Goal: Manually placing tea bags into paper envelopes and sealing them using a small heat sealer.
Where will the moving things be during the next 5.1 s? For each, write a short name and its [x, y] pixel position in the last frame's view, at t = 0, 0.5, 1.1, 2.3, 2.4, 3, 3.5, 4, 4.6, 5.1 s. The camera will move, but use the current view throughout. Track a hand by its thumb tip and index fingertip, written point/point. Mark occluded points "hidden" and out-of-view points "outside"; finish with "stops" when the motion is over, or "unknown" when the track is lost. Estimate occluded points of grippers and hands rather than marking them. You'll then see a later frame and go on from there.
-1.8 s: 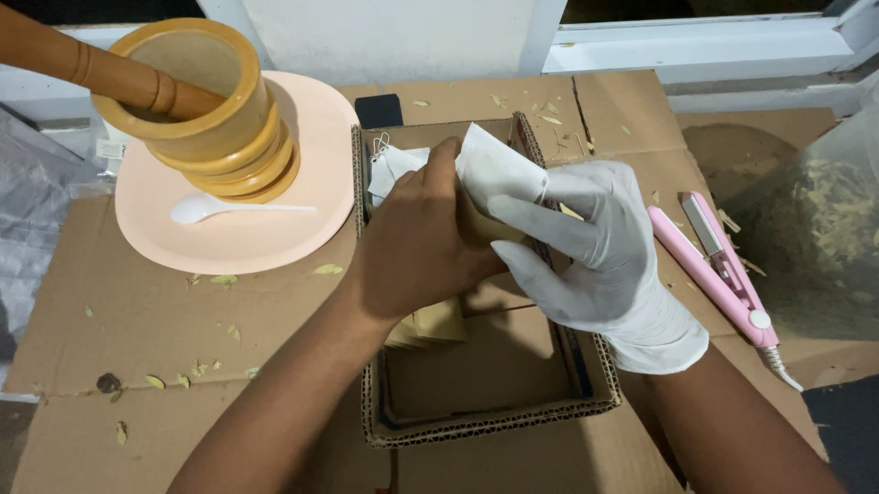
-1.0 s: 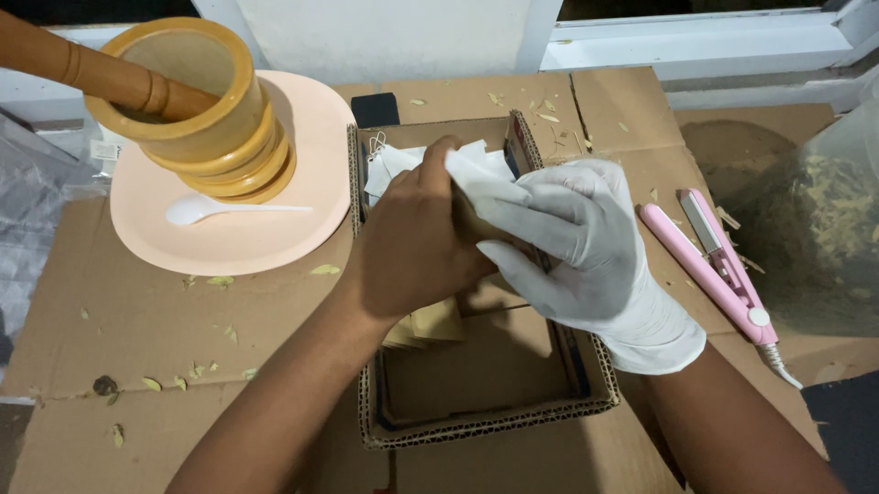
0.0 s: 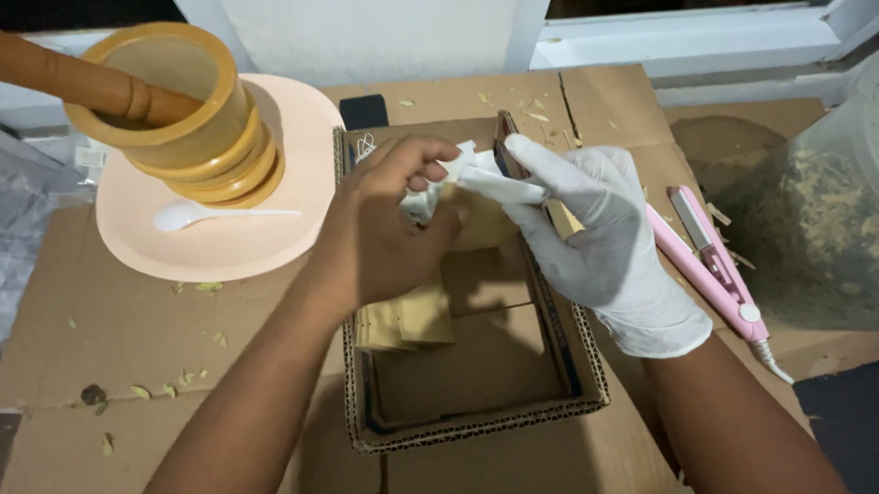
white tea bag: [500, 187] [488, 199] [486, 222] [483, 220] [483, 224] [473, 219] [464, 211] [467, 212] [464, 212] [469, 223]
brown paper envelope: [481, 222] [465, 231] [464, 240] [466, 244] [465, 246] [467, 244] [468, 239] [471, 242] [468, 239] [459, 245]
left hand: [457, 206]/[456, 154] [433, 211]/[437, 218] [436, 234]/[427, 232] [440, 234]/[431, 232] [435, 230]/[435, 235] [439, 228]/[433, 229] [444, 230]/[432, 229] [442, 228]/[433, 226] [442, 229]/[436, 228] [445, 237]/[433, 235]
right hand: [513, 197]/[517, 148] [490, 216]/[502, 152] [488, 243]/[472, 180] [472, 234]/[489, 153] [477, 223]/[483, 158] [493, 212]/[502, 147] [494, 205]/[499, 177] [499, 205]/[508, 151] [498, 218]/[503, 150] [476, 229]/[488, 175]

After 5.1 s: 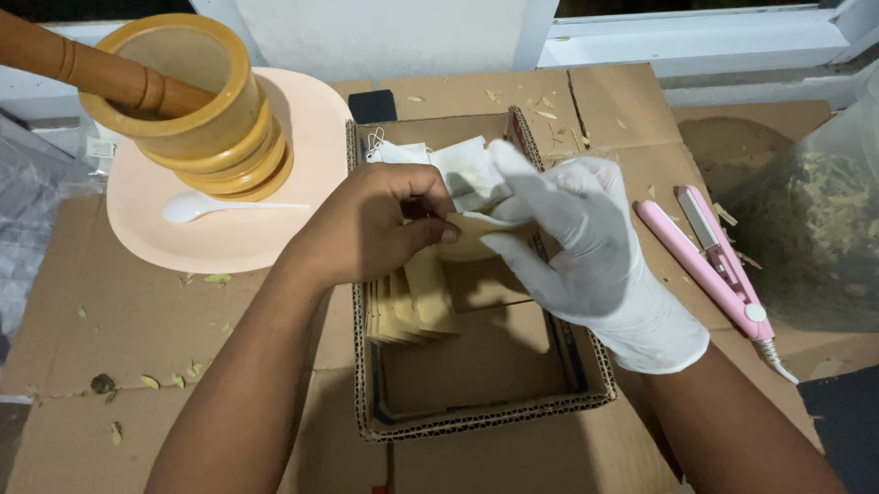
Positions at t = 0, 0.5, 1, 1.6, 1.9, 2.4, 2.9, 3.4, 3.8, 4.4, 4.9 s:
brown paper envelope: [470, 240] [473, 240] [472, 240] [471, 238] [473, 238] [474, 221] [483, 226] [483, 227] [484, 225] [486, 233] [480, 235]
left hand: [455, 233]/[444, 230] [455, 233]/[445, 233] [455, 235]/[444, 234] [453, 227]/[440, 222] [452, 219]/[439, 220] [440, 227]/[443, 197] [466, 225]/[452, 222] [458, 220]/[442, 238] [455, 236]/[488, 203] [456, 231]/[475, 235] [460, 235]/[487, 209]
right hand: [487, 225]/[502, 170] [491, 222]/[501, 164] [488, 220]/[496, 169] [490, 229]/[493, 186] [488, 225]/[501, 170] [507, 216]/[508, 149] [483, 218]/[492, 149] [523, 211]/[520, 149] [511, 207]/[527, 148] [501, 218]/[498, 171] [510, 220]/[494, 168]

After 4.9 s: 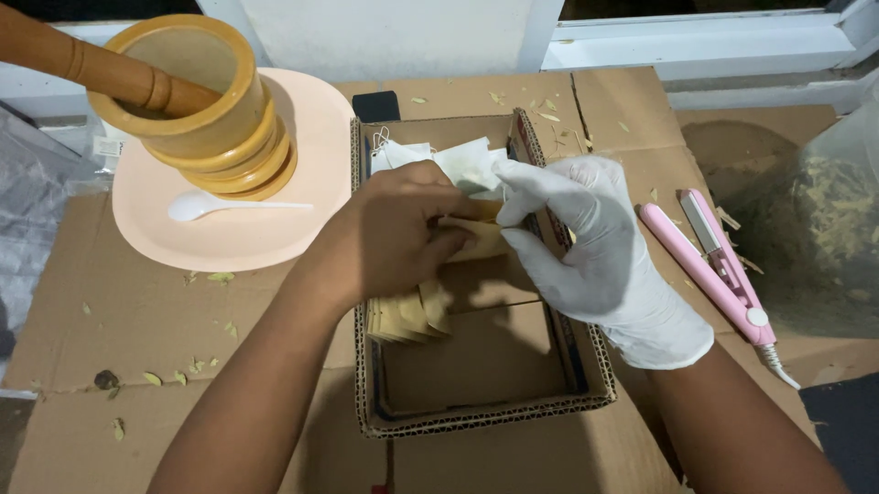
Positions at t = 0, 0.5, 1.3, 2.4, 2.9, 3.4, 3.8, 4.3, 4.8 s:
left hand: [461, 236]/[488, 210] [463, 222]/[460, 225] [462, 223]/[480, 228] [473, 233]/[480, 231] [477, 232]/[481, 231] [470, 226]/[465, 223] [454, 237]/[459, 227] [447, 241]/[448, 249] [458, 231]/[468, 229]
right hand: [511, 222]/[495, 169] [527, 220]/[541, 126] [512, 212]/[515, 151] [495, 239]/[492, 174] [493, 234]/[503, 174] [511, 221]/[524, 145] [502, 223]/[502, 164] [494, 218]/[488, 223] [507, 214]/[500, 195]

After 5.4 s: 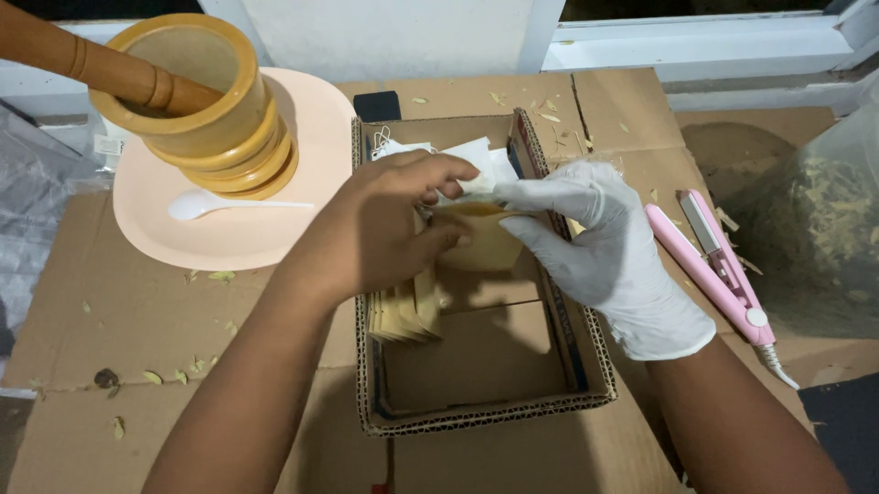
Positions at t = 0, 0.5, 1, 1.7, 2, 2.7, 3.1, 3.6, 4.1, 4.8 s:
brown paper envelope: [481, 240] [487, 242] [489, 237] [500, 250] [491, 235] [502, 236] [492, 231] [489, 223] [491, 238] [487, 244]
left hand: [464, 234]/[476, 182] [472, 220]/[468, 220] [463, 228]/[473, 210] [496, 263]/[507, 230] [500, 276]/[490, 215] [510, 283]/[520, 209] [496, 270]/[501, 209] [474, 214]/[479, 206] [476, 222]/[463, 233] [472, 241]/[463, 229]
right hand: [502, 218]/[499, 193] [514, 214]/[516, 186] [513, 221]/[512, 182] [520, 231]/[514, 235] [522, 222]/[505, 220] [533, 217]/[547, 256] [524, 230]/[511, 234] [529, 211]/[514, 159] [509, 217]/[498, 198] [512, 217]/[518, 189]

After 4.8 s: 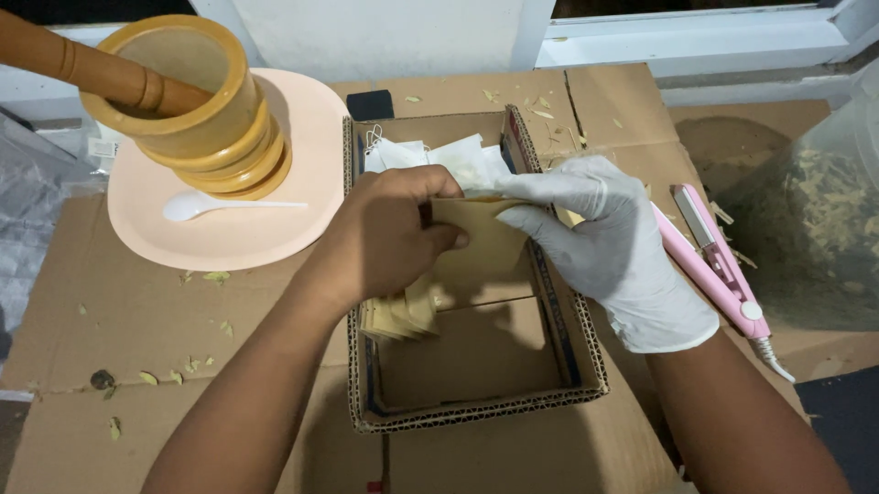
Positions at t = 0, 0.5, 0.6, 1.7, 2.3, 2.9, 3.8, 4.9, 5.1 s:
brown paper envelope: [481, 242] [495, 253] [495, 255] [497, 247] [487, 248] [507, 228] [499, 237] stops
pink heat sealer: [709, 262] [709, 262] [709, 262] [709, 262] [709, 262] [710, 258] [711, 254] [592, 111] [547, 127]
left hand: [462, 237]/[453, 226] [465, 217]/[460, 205] [468, 222]/[469, 200] [457, 248]/[511, 213] [483, 254]/[503, 194] [543, 274]/[569, 151] [671, 252]/[699, 214] [487, 199]/[470, 87] [495, 260]/[501, 162]
right hand: [502, 213]/[507, 184] [516, 224]/[489, 189] [512, 220]/[489, 220] [508, 212]/[513, 217] [493, 246]/[491, 216] [573, 244]/[576, 176] [688, 290]/[718, 249] [615, 159]/[592, 94] [538, 173]/[538, 88]

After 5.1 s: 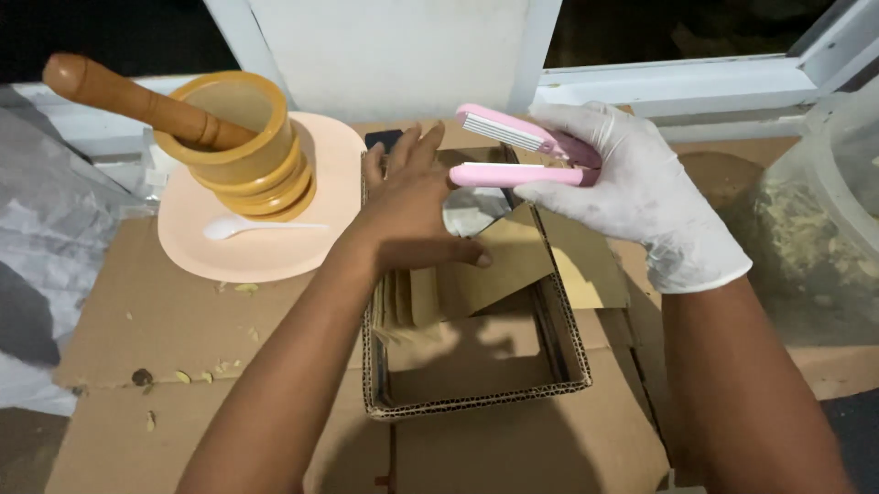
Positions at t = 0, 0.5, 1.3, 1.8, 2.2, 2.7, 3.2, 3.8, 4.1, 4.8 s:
brown paper envelope: [494, 261] [494, 261] [460, 212] [488, 209] [478, 204] [473, 201] [469, 214] [471, 219] stops
pink heat sealer: [530, 154] [538, 170] [484, 167] [507, 154] [512, 158] [500, 168] [496, 176] stops
left hand: [491, 266]/[496, 185] [500, 256]/[505, 184] [438, 199]/[441, 179] [469, 191]/[470, 157] [460, 195]/[453, 198] [442, 197]/[427, 217] [440, 212]/[441, 205] [442, 210]/[446, 191] [441, 207]/[437, 215] [453, 218]/[430, 224]
right hand: [525, 191]/[523, 124] [537, 202]/[528, 148] [495, 190]/[492, 135] [510, 176]/[510, 121] [523, 178]/[521, 124] [506, 184]/[504, 138] [503, 196]/[492, 149] [498, 193]/[490, 153] [494, 189]/[489, 162] [493, 188]/[489, 167]

